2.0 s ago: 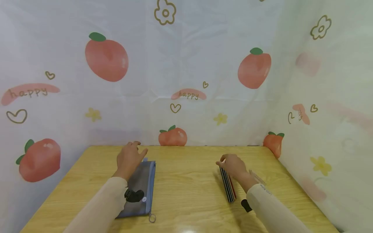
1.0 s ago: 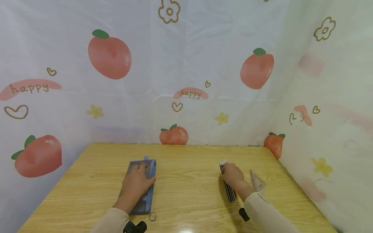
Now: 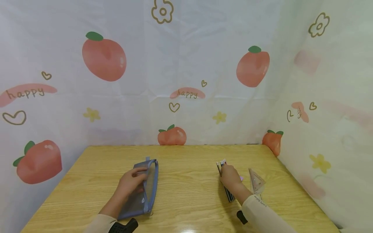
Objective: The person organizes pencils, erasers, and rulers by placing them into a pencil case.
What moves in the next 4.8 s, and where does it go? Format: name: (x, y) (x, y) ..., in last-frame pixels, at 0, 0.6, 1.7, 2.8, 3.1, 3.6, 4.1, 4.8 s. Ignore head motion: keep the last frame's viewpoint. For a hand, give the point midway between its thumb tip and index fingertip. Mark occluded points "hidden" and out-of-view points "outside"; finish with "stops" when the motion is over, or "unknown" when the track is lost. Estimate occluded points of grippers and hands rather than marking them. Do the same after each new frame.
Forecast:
blue mesh pencil case: (142, 189) (144, 190) (151, 190) (160, 190) (163, 190) (165, 190) (166, 192) (167, 192)
black pencil: (223, 183) (220, 183) (206, 184) (190, 188) (187, 189) (182, 190) (180, 189) (177, 186)
left hand: (143, 174) (143, 176) (151, 176) (161, 178) (163, 177) (166, 178) (169, 180) (170, 180)
right hand: (221, 179) (216, 177) (204, 181) (188, 184) (184, 185) (180, 186) (178, 185) (177, 185)

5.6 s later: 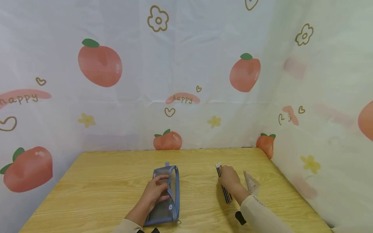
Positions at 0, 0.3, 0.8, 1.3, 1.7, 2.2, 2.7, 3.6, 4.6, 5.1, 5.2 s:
dark blue pencil: (221, 184) (221, 184) (219, 185) (215, 185) (207, 186) (197, 189) (189, 193) (181, 195) (176, 192) (175, 188) hidden
right hand: (219, 179) (221, 182) (216, 182) (212, 183) (205, 184) (195, 187) (187, 189) (178, 193) (174, 189) stops

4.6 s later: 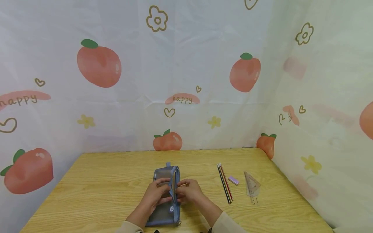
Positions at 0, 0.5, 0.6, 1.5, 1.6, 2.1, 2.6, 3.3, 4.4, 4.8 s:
dark pencil: (223, 184) (223, 184) (223, 184) (223, 184) (223, 184) (222, 184) (219, 185) (210, 189) (190, 196) (187, 197)
right hand: (174, 190) (174, 191) (175, 191) (219, 181) (222, 181) (222, 183) (217, 184) (207, 186) (187, 194) (183, 195)

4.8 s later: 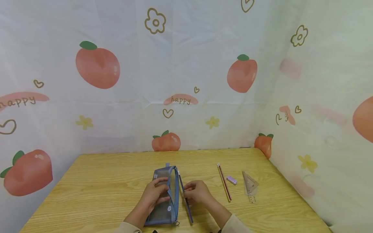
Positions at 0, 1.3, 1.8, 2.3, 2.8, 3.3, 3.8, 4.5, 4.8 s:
dark pencil: (185, 197) (177, 196) (176, 195) (175, 190) hidden hidden hidden hidden hidden
yellow pencil: (223, 183) (223, 183) (223, 183) (223, 183) (223, 183) (223, 183) (222, 181) (217, 183) (215, 184)
right hand: (182, 195) (176, 191) (175, 191) (174, 191) (191, 187) (220, 181) (219, 180) (216, 183) (214, 189)

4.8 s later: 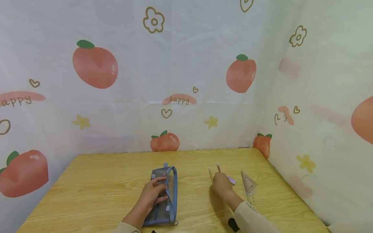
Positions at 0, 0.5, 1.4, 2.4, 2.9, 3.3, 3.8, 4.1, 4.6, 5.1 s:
yellow pencil: (214, 185) (203, 190) (186, 196) (179, 197) (175, 196) (174, 193) (172, 189) (172, 187) hidden hidden
right hand: (212, 189) (203, 192) (185, 194) (176, 191) (173, 192) (173, 192) (172, 192) (171, 192) (183, 189) (217, 178)

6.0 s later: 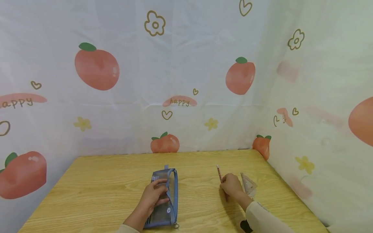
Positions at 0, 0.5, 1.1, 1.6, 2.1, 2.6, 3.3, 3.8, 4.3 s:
red pencil: (222, 184) (215, 185) (204, 190) (194, 192) (186, 196) (181, 198) (177, 199) stops
right hand: (221, 185) (214, 188) (202, 192) (193, 195) (185, 198) (179, 202) (175, 201) (174, 200) (173, 198)

